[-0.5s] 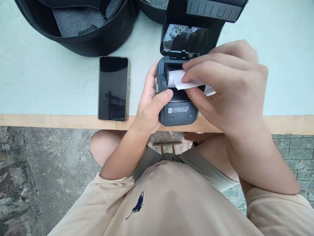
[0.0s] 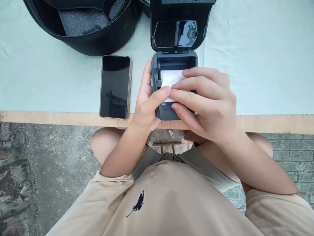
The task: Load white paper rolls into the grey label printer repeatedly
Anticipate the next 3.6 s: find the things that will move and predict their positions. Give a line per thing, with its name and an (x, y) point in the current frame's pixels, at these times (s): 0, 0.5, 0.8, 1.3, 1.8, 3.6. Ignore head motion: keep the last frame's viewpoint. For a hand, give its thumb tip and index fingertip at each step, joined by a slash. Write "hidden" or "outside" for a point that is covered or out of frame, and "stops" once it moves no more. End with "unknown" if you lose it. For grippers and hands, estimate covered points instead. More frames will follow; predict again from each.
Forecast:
grey label printer: (175, 75) (177, 78) (179, 79) (180, 80) (176, 89) (177, 83)
thin white paper roll with wide black core: (174, 81) (178, 85) (180, 87) (180, 89) (172, 116) (176, 90)
left hand: (173, 83)/(166, 53) (175, 94)/(166, 54) (180, 94)/(171, 61) (178, 100)/(164, 59) (167, 86)/(175, 75) (157, 75)/(174, 74)
right hand: (176, 105)/(171, 98) (189, 101)/(190, 80) (200, 92)/(213, 57) (203, 78)/(197, 56) unknown

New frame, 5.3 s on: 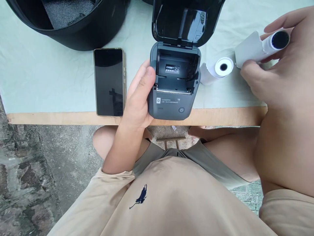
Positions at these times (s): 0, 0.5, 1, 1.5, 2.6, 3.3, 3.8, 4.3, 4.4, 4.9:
grey label printer: (175, 75) (175, 76) (175, 77) (175, 77) (167, 73) (164, 72) (164, 72) (176, 70) (175, 74) (173, 82)
thick white paper roll with narrow core: (218, 69) (214, 71) (224, 59) (234, 57) (169, 75) (168, 77) (168, 79) (176, 86) (175, 94) (173, 113)
left hand: (150, 61)/(168, 48) (151, 63)/(166, 55) (151, 65)/(165, 55) (152, 66)/(166, 59) (145, 64)/(153, 54) (164, 84)/(152, 57) (165, 85)/(153, 57) (175, 99)/(164, 60) (174, 100)/(161, 59) (157, 84)/(160, 62)
right hand: (250, 65)/(260, 25) (205, 89)/(209, 58) (214, 75)/(237, 33) (212, 76)/(213, 42) (175, 90)/(171, 90) (176, 93)/(185, 45) (174, 100)/(187, 48) unknown

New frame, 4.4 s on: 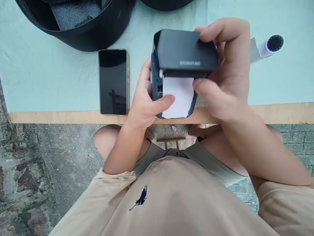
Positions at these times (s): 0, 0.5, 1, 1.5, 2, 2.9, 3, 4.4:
grey label printer: (179, 72) (177, 80) (176, 79) (177, 80) (179, 72) (176, 76) (178, 75) (174, 74)
thick white paper roll with narrow core: (178, 93) (176, 112) (176, 108) (174, 108) (184, 79) (207, 66) hidden (217, 67)
left hand: (178, 97)/(165, 58) (162, 82)/(164, 61) (142, 62)/(170, 55) (147, 64)/(170, 64) (158, 64)/(173, 56) (157, 63)/(176, 64) (158, 61)/(176, 62) (137, 59)/(174, 58)
right hand: (194, 83)/(198, 43) (186, 93)/(189, 44) (195, 78)/(196, 35) (185, 101)/(196, 32) (239, 40)/(221, 4) (205, 83)/(204, 52) (236, 69)/(245, 31) (211, 77)/(208, 61)

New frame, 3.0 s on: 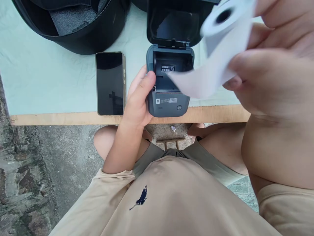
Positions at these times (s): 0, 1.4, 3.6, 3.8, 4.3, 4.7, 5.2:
grey label printer: (170, 75) (167, 74) (168, 75) (168, 75) (168, 75) (163, 72) (162, 71)
thin white paper roll with wide black core: (245, 50) (245, 50) hidden hidden (170, 69) (158, 77) (160, 79)
left hand: (150, 63)/(168, 63) (130, 61)/(166, 59) (144, 64)/(165, 61) (149, 65)/(163, 64) (149, 67)/(163, 64) (156, 76)/(158, 67) (154, 79)/(149, 55)
right hand: (224, 69)/(229, 32) (205, 77)/(201, 61) unknown

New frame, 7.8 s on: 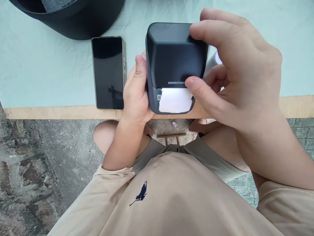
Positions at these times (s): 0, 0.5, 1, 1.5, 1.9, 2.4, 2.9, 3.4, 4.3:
grey label printer: (176, 68) (181, 63) (179, 66) (181, 70) (176, 65) (179, 66) (181, 64) (181, 64) (180, 61)
thin white paper roll with wide black core: (176, 100) (177, 87) (180, 72) (191, 73) (234, 48) (283, 21) (276, 26) stops
thick white paper roll with narrow core: (217, 59) (217, 59) (217, 59) (217, 59) (217, 59) (217, 59) (217, 59) (227, 53) (195, 44)
left hand: (136, 51)/(168, 47) (144, 48)/(174, 42) (158, 59)/(173, 42) (162, 59)/(174, 41) (150, 50)/(165, 32) (154, 49)/(167, 38) (156, 49)/(171, 37) (156, 51)/(170, 35) (166, 53)/(173, 34)

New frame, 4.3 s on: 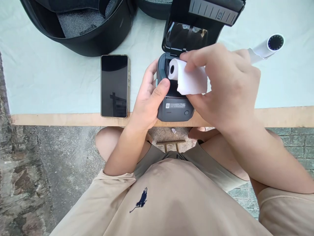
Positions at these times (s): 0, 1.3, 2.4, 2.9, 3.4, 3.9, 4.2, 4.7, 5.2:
grey label printer: (178, 80) (172, 76) (181, 76) (177, 84) (178, 86) (179, 86) (179, 86) (180, 87) (181, 78)
thick white paper roll with narrow core: (188, 74) (174, 82) (179, 91) (178, 108) (177, 113) (179, 112) (180, 112) (178, 112) (178, 94)
left hand: (166, 74)/(172, 59) (172, 93)/(159, 59) (174, 108)/(159, 55) (176, 112)/(160, 55) (164, 80)/(172, 67) (147, 66)/(173, 63) (160, 70)/(178, 57) (150, 67)/(174, 70) (159, 71)/(177, 63)
right hand: (192, 75)/(188, 72) (183, 100)/(193, 61) unknown

